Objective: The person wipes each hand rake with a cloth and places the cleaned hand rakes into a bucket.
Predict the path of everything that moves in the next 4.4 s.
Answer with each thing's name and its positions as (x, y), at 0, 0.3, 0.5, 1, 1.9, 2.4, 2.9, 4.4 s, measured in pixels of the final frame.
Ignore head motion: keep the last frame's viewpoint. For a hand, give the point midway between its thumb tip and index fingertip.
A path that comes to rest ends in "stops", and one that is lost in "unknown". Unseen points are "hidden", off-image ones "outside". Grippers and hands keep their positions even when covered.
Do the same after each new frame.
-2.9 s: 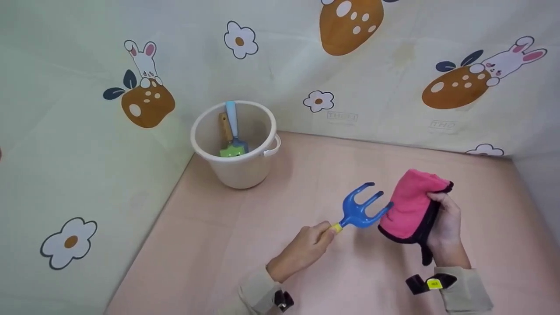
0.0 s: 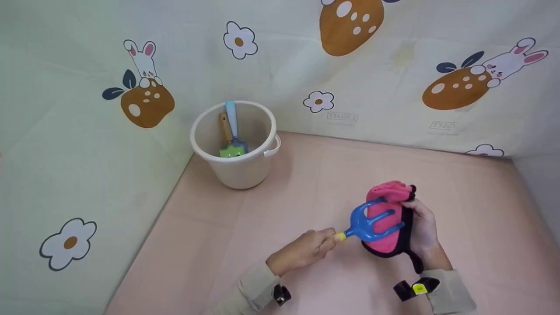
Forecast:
blue hand rake with yellow handle: (359, 228) (354, 229) (352, 228) (353, 229) (341, 210) (345, 213) (344, 221) (348, 224)
pink cloth with black trim: (390, 219) (389, 220) (386, 219) (385, 218) (364, 229) (361, 226) (362, 222) (370, 210)
left hand: (332, 247) (328, 247) (328, 246) (330, 246) (327, 234) (332, 242) stops
right hand: (394, 202) (389, 201) (384, 201) (382, 200) (353, 215) (353, 219) (355, 216) (365, 204)

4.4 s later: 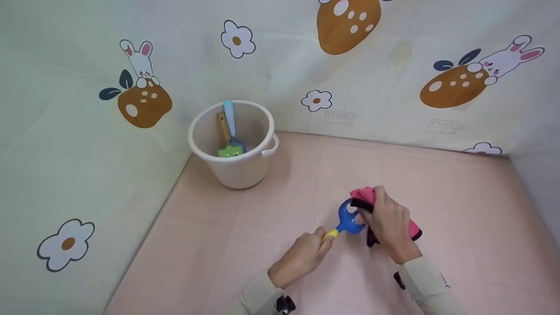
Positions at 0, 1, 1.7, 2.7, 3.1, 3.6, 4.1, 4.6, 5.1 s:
blue hand rake with yellow handle: (347, 222) (336, 203) (341, 205) (343, 203) (341, 200) (354, 206) (353, 211) (349, 217) (343, 219)
pink cloth with black trim: (368, 208) (357, 224) (361, 220) (382, 196) (382, 209) (363, 224) (370, 220) (377, 216) (381, 211)
left hand: (329, 244) (324, 233) (328, 234) (328, 228) (327, 227) (336, 232) (331, 235) (327, 239) (320, 239)
right hand: (364, 202) (355, 212) (360, 208) (380, 192) (385, 190) (359, 203) unknown

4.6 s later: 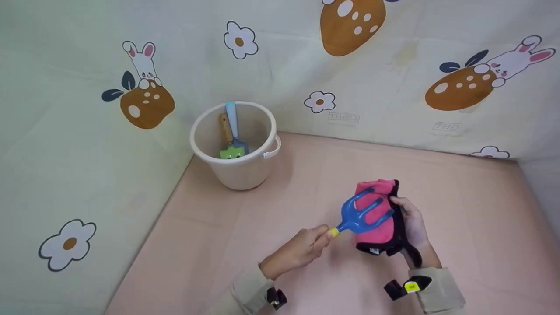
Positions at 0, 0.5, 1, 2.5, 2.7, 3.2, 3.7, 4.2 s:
blue hand rake with yellow handle: (350, 221) (344, 223) (315, 198) (234, 145) (233, 149) (228, 149) (223, 141) (223, 141)
pink cloth with black trim: (380, 220) (384, 215) (391, 224) (393, 242) (393, 242) (391, 240) (390, 222) (408, 215)
left hand: (328, 243) (321, 243) (298, 217) (220, 129) (220, 132) (215, 121) (253, 133) (292, 167)
right hand: (380, 199) (387, 196) (400, 201) (398, 222) (398, 223) (394, 220) (394, 206) (411, 197)

